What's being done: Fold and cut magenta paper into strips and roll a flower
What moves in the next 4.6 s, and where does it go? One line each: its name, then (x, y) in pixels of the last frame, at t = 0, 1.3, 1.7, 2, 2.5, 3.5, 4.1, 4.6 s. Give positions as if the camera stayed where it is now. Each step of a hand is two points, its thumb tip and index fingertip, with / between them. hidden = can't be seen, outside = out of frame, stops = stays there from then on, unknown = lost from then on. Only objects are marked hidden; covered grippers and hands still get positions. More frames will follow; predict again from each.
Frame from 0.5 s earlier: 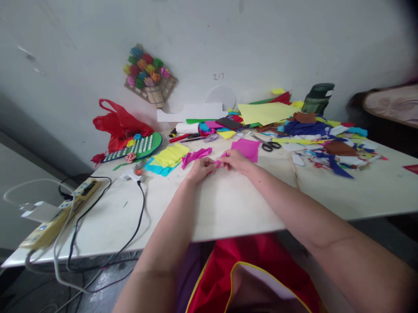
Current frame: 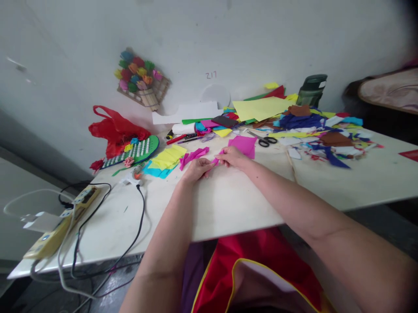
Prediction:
rolled magenta paper strip: (216, 161) (217, 159) (215, 159) (215, 160) (216, 161) (217, 158) (217, 155) (207, 156)
left hand: (215, 164)/(211, 169) (216, 161)/(210, 173) (217, 162)/(212, 165) (217, 162)/(212, 164) (219, 164)/(215, 166) (217, 162)/(215, 162) (214, 160)/(209, 166) (199, 157)/(195, 166)
right hand: (214, 157)/(220, 159) (213, 154)/(223, 156) (211, 156)/(220, 159) (211, 157)/(220, 160) (211, 156)/(221, 159) (217, 150)/(221, 156) (221, 143)/(225, 150) (221, 145)/(221, 152)

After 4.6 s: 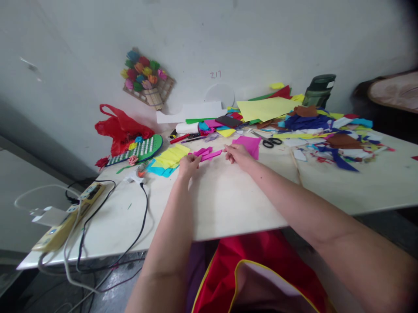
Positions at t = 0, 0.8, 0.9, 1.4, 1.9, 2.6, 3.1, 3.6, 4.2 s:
rolled magenta paper strip: (210, 156) (206, 162) (206, 162) (203, 160) (203, 160) (203, 160) (203, 160) hidden hidden
magenta paper sheet: (248, 145) (248, 145) (248, 145) (248, 145) (248, 145) (248, 145) (248, 145) (241, 149) (238, 147)
left hand: (202, 157)/(198, 165) (206, 165)/(205, 163) (205, 164)/(205, 163) (183, 157)/(185, 153) (189, 159)/(194, 159) (191, 158)/(195, 155) (193, 159)/(199, 156) (201, 162)/(207, 158) (211, 169)/(215, 170)
right hand: (224, 145)/(225, 152) (223, 150)/(223, 155) (222, 151)/(223, 156) (222, 151)/(223, 157) (223, 152)/(223, 158) (222, 153)/(223, 158) (223, 151)/(224, 157) (245, 138)/(243, 140) (245, 152)/(242, 151)

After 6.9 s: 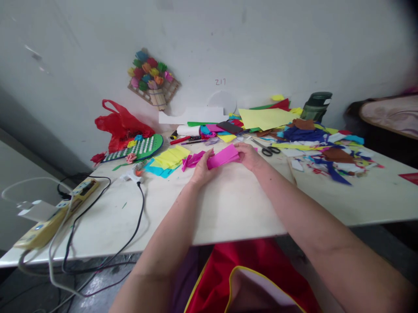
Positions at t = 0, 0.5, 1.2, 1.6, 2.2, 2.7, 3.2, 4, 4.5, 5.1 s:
magenta paper sheet: (223, 156) (222, 162) (220, 165) (220, 168) (219, 172) (219, 173) (217, 175) stops
left hand: (219, 169)/(214, 149) (211, 160)/(212, 162) (212, 161)/(212, 159) (206, 153)/(213, 160) (214, 163)/(210, 167) (215, 163)/(212, 166) (214, 164)/(212, 166) (212, 164)/(213, 159) (210, 164)/(213, 162) (216, 166)/(215, 159)
right hand: (234, 150)/(233, 148) (232, 153)/(234, 152) (228, 149)/(229, 156) (224, 160)/(226, 159) (222, 165)/(228, 166) (223, 164)/(226, 165) (223, 164)/(221, 163) (224, 163)/(221, 159) (227, 162)/(221, 161) (221, 162)/(222, 164)

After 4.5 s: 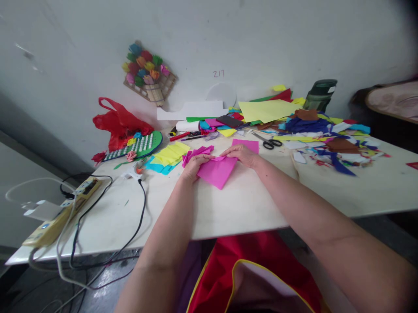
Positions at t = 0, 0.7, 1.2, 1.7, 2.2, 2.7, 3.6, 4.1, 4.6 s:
left hand: (210, 159)/(213, 157) (216, 161)/(216, 154) (218, 163)/(216, 162) (218, 160)/(219, 164) (219, 160)/(217, 163) (213, 155)/(211, 159) (218, 159)/(215, 161) (219, 159)/(218, 162) (220, 163)/(217, 165)
right hand: (227, 157)/(221, 156) (222, 156)/(223, 159) (220, 156)/(229, 160) (220, 160)/(224, 163) (226, 148)/(222, 156) (224, 155)/(229, 154) (220, 155)/(222, 157) (220, 157)/(222, 157) (219, 160)/(220, 160)

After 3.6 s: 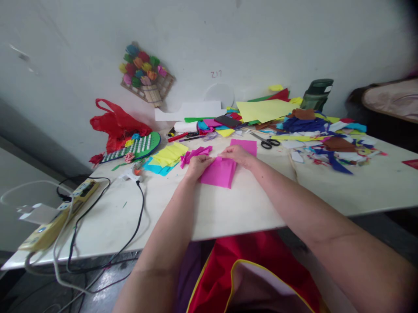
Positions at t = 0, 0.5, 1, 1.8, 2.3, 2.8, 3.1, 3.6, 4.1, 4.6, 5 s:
left hand: (216, 159)/(213, 161) (217, 160)/(216, 162) (218, 163)/(215, 166) (222, 167)/(214, 169) (223, 172)/(215, 173) (220, 163)/(216, 168) (220, 163)/(217, 166) (213, 156)/(210, 161) (214, 154)/(211, 160) (213, 153)/(211, 160) (210, 154)/(208, 160)
right hand: (218, 156)/(221, 158) (218, 158)/(221, 158) (217, 160)/(218, 161) (218, 158)/(219, 158) (218, 159)/(219, 159) (217, 160)/(218, 161) (217, 160)/(217, 160) (221, 147)/(220, 154) (215, 161)/(216, 158) (215, 164)/(216, 160) (214, 160)/(215, 159)

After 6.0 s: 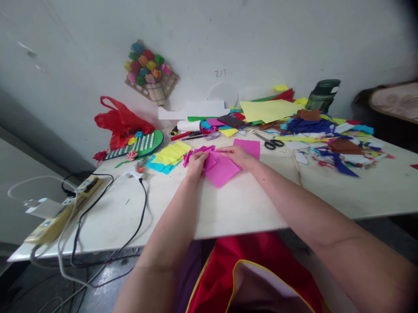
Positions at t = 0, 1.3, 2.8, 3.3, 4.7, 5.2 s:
left hand: (209, 153)/(207, 159) (211, 155)/(209, 158) (222, 159)/(220, 161) (223, 160)/(218, 164) (217, 157)/(215, 166) (218, 163)/(215, 154)
right hand: (220, 154)/(216, 150) (222, 158)/(217, 156) (220, 156)/(217, 154) (220, 157)/(220, 156) (221, 152)/(222, 155) (224, 149)/(226, 152)

